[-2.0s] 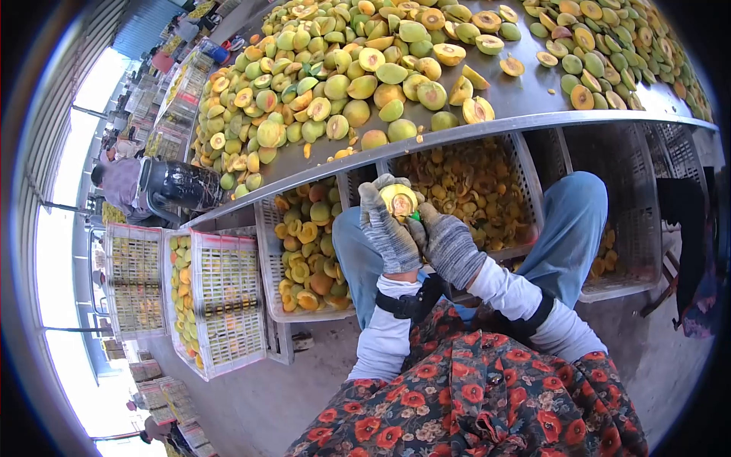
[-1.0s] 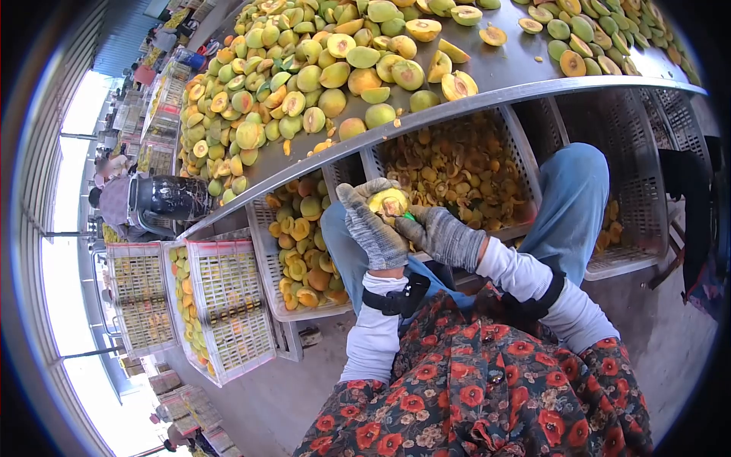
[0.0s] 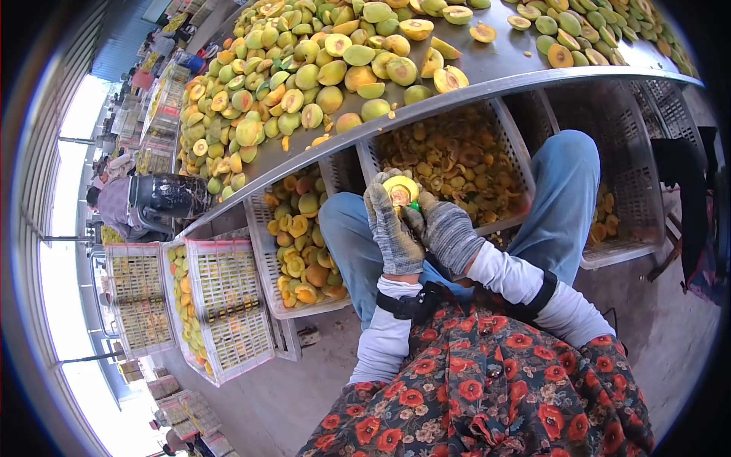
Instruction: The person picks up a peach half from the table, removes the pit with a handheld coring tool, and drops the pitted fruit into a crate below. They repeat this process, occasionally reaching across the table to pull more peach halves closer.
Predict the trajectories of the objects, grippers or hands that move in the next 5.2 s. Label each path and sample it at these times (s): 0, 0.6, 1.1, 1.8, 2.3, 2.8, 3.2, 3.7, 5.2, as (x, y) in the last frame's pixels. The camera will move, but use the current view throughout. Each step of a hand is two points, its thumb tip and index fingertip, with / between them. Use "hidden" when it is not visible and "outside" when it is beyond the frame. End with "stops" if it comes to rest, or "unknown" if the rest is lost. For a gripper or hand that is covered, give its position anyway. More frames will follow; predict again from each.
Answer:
green-handled coring tool: (412, 203) (449, 244) (451, 175) (426, 178) (439, 183) (439, 166) (407, 166) (399, 181) (449, 180)
peach half: (400, 191) (418, 201) (390, 188) (412, 199) hidden hidden hidden hidden hidden
peach half: (348, 123) (348, 123) (348, 123) (348, 123) (348, 123) (307, 113) (378, 147) (378, 170) (327, 203)
left hand: (369, 190)/(384, 177) (398, 183)/(404, 185) (356, 182)/(378, 175) (383, 185)/(397, 186) (323, 125)/(299, 118) (274, 115)/(303, 99) (337, 144)/(368, 128) (327, 165)/(362, 151) (294, 204)/(318, 184)
right hand: (399, 209)/(412, 200) (413, 212)/(426, 242) (433, 181)/(443, 174) (426, 190)/(425, 179) (427, 185)/(436, 183) (427, 167)/(436, 168) (397, 173)/(415, 170) (390, 188)/(400, 175) (433, 186)/(434, 188)

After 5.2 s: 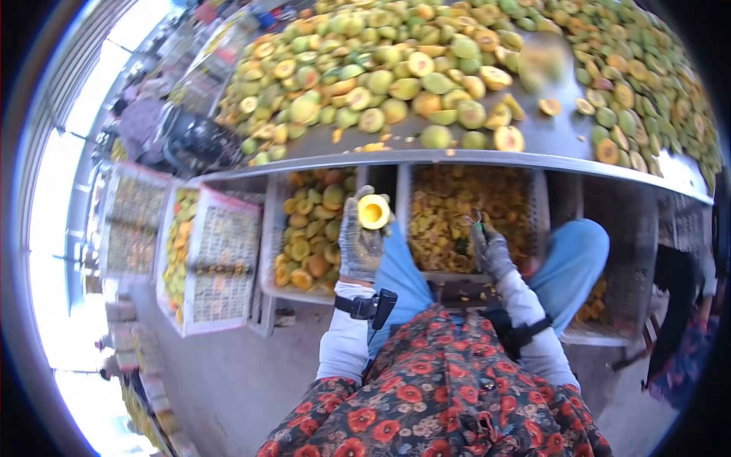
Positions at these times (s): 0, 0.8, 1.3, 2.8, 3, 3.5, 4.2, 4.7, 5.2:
green-handled coring tool: (476, 226) (493, 213) (480, 221) hidden hidden hidden (480, 240) (471, 203) (458, 215)
peach half: (371, 120) (371, 120) (371, 120) (424, 185) (425, 178) (452, 216) (451, 240) (424, 214) (439, 226)
left hand: (342, 201)/(368, 190) (372, 190)/(369, 200) (360, 141)/(339, 139) (401, 167)/(421, 174) (418, 168)/(426, 167) (436, 199)/(442, 202) (431, 218)/(453, 229) (399, 197)/(430, 200) (416, 207)/(432, 210)
right hand: (461, 227)/(461, 229) (478, 215)/(482, 217) (463, 221)/(472, 225) (417, 209)/(413, 214) (431, 207)/(425, 222) (432, 224)/(431, 250) (463, 232)/(465, 235) (461, 208)/(464, 211) (457, 225)/(460, 223)

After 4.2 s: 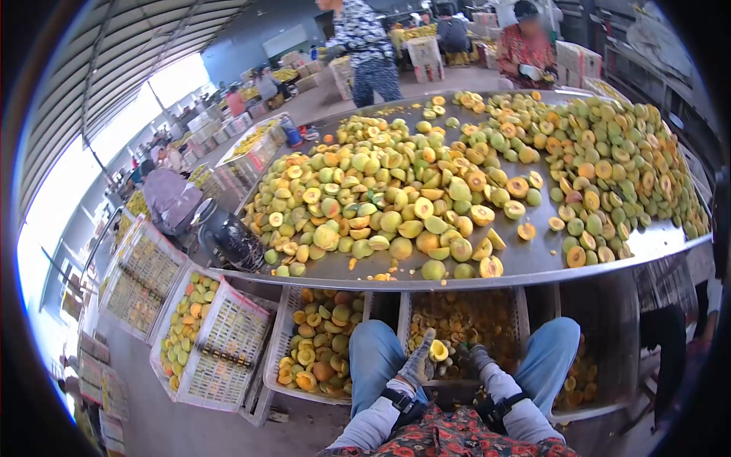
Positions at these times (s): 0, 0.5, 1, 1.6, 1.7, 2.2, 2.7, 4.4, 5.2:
green-handled coring tool: (466, 350) (454, 319) (444, 329) (478, 345) (474, 349) (511, 305) hidden hidden hidden
peach half: (439, 350) (416, 329) (427, 339) (303, 325) hidden hidden hidden hidden hidden
pile of peach halves: (383, 194) (383, 194) (383, 194) (383, 194) (383, 194) (383, 194) (358, 204) hidden hidden
left hand: (422, 333)/(440, 341) (397, 316)/(421, 318) (410, 324)/(423, 326) (311, 318)/(300, 315) (335, 296)/(319, 289) (344, 240)/(326, 229) (285, 232)/(255, 222) unknown
right hand: (451, 344)/(453, 347) (446, 324)/(449, 326) (443, 337)/(445, 335) (465, 347)/(467, 350) (462, 351)/(464, 353) (497, 297)/(499, 293) (513, 252)/(520, 246) unknown

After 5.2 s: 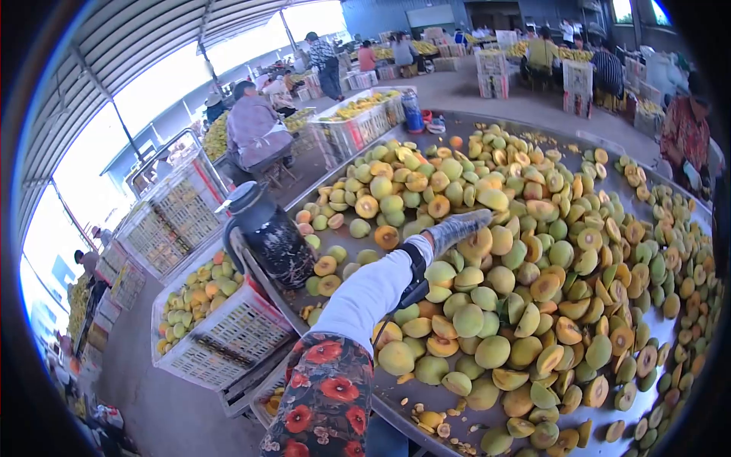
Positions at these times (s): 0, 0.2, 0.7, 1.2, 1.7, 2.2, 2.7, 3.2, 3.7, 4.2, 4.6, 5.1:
green-handled coring tool: hidden hidden hidden outside outside outside hidden outside outside outside (658, 279) (635, 241)
pile of peach halves: hidden hidden (482, 278) (496, 307) (527, 302) (546, 283) (550, 263) (516, 260) (516, 260) (520, 269) (525, 260) (505, 253)

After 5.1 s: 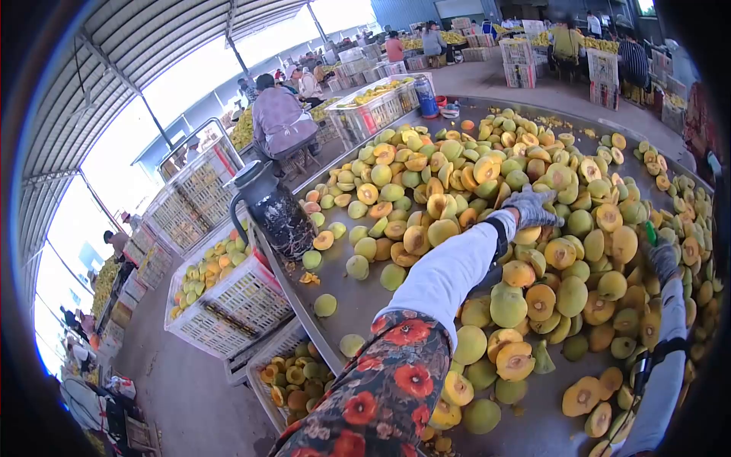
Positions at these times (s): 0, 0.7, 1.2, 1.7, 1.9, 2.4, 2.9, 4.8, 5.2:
green-handled coring tool: (651, 233) (643, 364) (677, 333) hidden hidden outside outside outside outside
peach half: hidden hidden (667, 346) hidden hidden outside outside outside outside
pile of peach halves: (514, 240) (518, 380) (467, 421) stops
left hand: (554, 225)/(544, 193) (516, 289)/(527, 260) (416, 423)/(408, 365) (414, 416)/(404, 378) outside outside outside outside outside
right hand: (635, 247)/(639, 237) (628, 376)/(633, 361) (669, 335)/(684, 310) unknown

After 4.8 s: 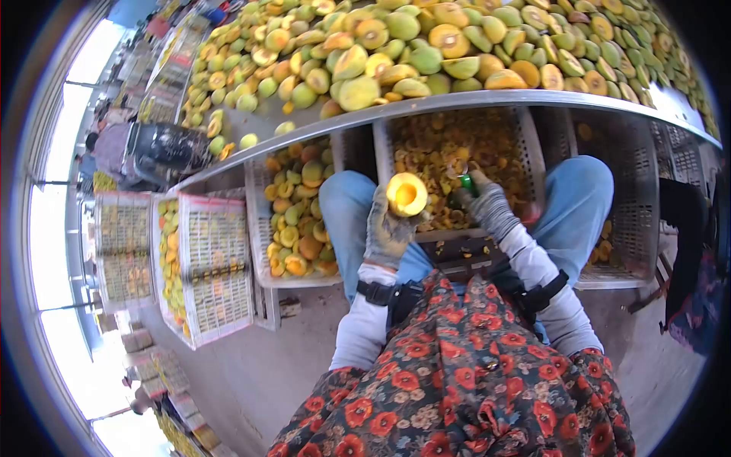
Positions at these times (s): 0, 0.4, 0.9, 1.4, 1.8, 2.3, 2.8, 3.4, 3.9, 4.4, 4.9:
green-handled coring tool: (465, 181) (440, 184) (484, 180) (474, 188) (453, 167) (416, 195) (413, 190) (412, 196) (411, 192) (425, 221) (443, 257)
peach half: (407, 194) (423, 203) (298, 234) hidden hidden hidden hidden hidden hidden hidden hidden
peach half: (359, 94) (359, 94) (359, 94) (364, 85) (341, 136) (396, 180) (401, 175) (399, 182) (400, 183) (411, 180) (412, 182)
left hand: (371, 190)/(397, 179) (392, 188)/(418, 183) (306, 234)/(288, 233) (373, 91)/(334, 85) (296, 149)/(309, 114) (361, 174)/(373, 148) (376, 164)/(377, 151) (376, 165)/(376, 152) (369, 177)/(377, 156) (391, 172)/(390, 158) (379, 174)/(387, 158)
right hand: (453, 193)/(462, 184) (449, 195)/(448, 186) (467, 182)/(470, 182) (469, 183)/(471, 184) (443, 178)/(448, 177) (411, 204)/(421, 193) (398, 195)/(404, 186) (394, 202)/(393, 207) (393, 197)/(407, 183) (410, 235)/(393, 219) (390, 212)/(397, 238)

